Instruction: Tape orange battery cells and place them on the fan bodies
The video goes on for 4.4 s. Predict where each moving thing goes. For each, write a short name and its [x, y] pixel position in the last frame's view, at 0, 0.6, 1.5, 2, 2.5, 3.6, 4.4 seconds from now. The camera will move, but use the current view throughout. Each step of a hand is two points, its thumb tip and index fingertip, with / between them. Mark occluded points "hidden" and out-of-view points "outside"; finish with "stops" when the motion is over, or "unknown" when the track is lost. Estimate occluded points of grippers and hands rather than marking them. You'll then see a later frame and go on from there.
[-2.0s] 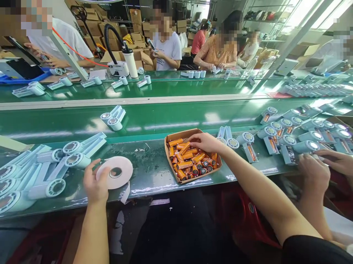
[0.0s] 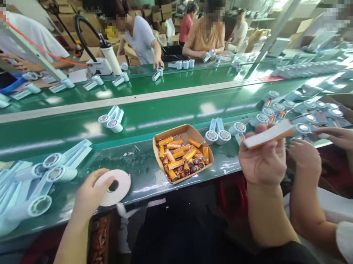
white tape roll: [113, 186] [103, 179] [103, 179] [103, 179] [113, 184] [81, 181] [132, 175]
light blue fan body: [212, 132] [216, 126] [184, 120] [185, 116] [190, 117] [209, 109] [209, 109]
orange battery cell: [270, 137] [293, 173] [189, 120] hidden hidden [217, 111] [217, 111]
left hand: [117, 176]/[110, 175] [212, 139]/[210, 135] [184, 115]/[184, 117] [186, 114]/[187, 112] [105, 201]/[106, 188] [104, 197]/[91, 182] [129, 194]/[131, 183]
right hand: [272, 140]/[271, 124] [292, 169]/[315, 163] [192, 121]/[187, 119] [188, 123]/[187, 122] [193, 122]/[191, 122] [153, 210]/[157, 206] [170, 149]/[172, 147]

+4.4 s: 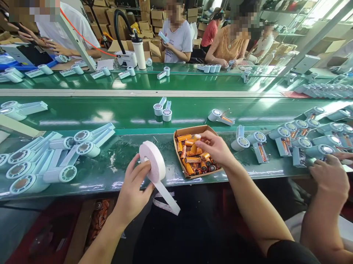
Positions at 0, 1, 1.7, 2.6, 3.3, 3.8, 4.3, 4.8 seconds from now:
white tape roll: [152, 161] [167, 161] [136, 158] [142, 164] [142, 164] [137, 157] [142, 159] [161, 162]
light blue fan body: [167, 113] [167, 113] [167, 113] [191, 116] [193, 116] [225, 107] stops
orange battery cell: [192, 141] [195, 156] [251, 127] [205, 107] [199, 116] [217, 112] stops
orange battery cell: hidden hidden hidden hidden hidden hidden [202, 140] [185, 160]
left hand: [150, 177]/[155, 167] [156, 172]/[174, 170] [151, 143]/[150, 136] [184, 122]/[186, 121] [191, 114]/[192, 113] [140, 169]/[137, 161] [141, 171]/[143, 162] [155, 175]/[168, 166]
right hand: [192, 143]/[192, 141] [187, 164]/[188, 163] [244, 133]/[251, 121] [199, 115]/[195, 109] [195, 123]/[191, 121] [190, 136]/[185, 135] [196, 147]/[194, 142] [180, 171]/[176, 163]

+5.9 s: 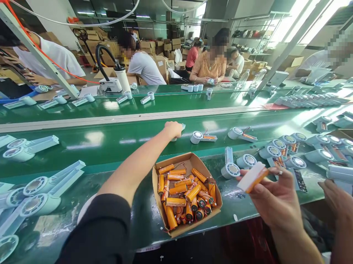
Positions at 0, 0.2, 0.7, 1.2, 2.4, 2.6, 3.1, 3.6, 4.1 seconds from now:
white tape roll: [87, 210] [87, 210] [87, 210] [87, 210] [86, 199] [59, 206] [133, 227] [142, 229] [95, 210]
light blue fan body: [178, 131] [167, 140] [167, 143] [167, 140] [171, 151] stops
orange battery cell: [254, 178] [230, 152] [175, 142] [173, 137] [176, 146] stops
orange battery cell: hidden hidden hidden hidden outside [159, 251] [168, 222] [175, 216] [275, 202]
left hand: [176, 139]/[177, 134] [160, 147]/[164, 145] [168, 140]/[170, 140] [167, 139]/[166, 134] [77, 225]/[80, 209] [65, 229]/[70, 217] [111, 249]/[131, 244] [143, 258]/[147, 245] [155, 209]/[157, 195]
right hand: [254, 182]/[268, 169] [227, 158]/[230, 142] [176, 147]/[170, 140] [177, 140]/[174, 140] outside outside/[141, 243] [156, 245]/[157, 206] [172, 218]/[173, 195] [280, 209]/[289, 191]

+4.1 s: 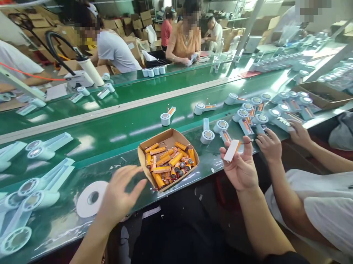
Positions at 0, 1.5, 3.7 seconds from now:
light blue fan body: [207, 133] [150, 128] outside
orange battery cell: [232, 150] hidden [166, 246]
left hand: [142, 179]/[143, 169] [149, 123]/[150, 126] [167, 218]/[171, 239]
right hand: [234, 153]/[242, 140] [150, 119]/[153, 118] [171, 237]/[162, 242]

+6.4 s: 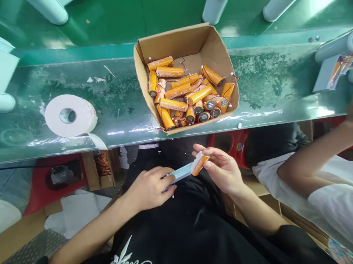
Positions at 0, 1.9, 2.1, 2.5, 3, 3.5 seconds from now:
white tape roll: [70, 115] hidden [44, 106] outside [46, 68] [116, 98]
light blue fan body: [176, 176] outside outside hidden hidden hidden
right hand: [206, 164]/[204, 155] outside/[256, 1] unknown

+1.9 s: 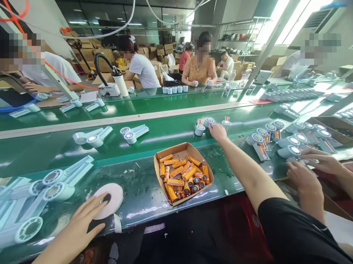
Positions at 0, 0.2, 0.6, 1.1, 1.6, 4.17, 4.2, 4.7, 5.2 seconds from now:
white tape roll: hidden [107, 191] [114, 176] [124, 173] [148, 182] [128, 188] stops
light blue fan body: [211, 125] [216, 123] [230, 119] stops
light blue fan body: [135, 135] [135, 135] [135, 135] [135, 135] [135, 135] [169, 139] [170, 138] [173, 135] [173, 135]
orange battery cell: hidden hidden hidden hidden [174, 159] [173, 134] [174, 135] [179, 132] [181, 133]

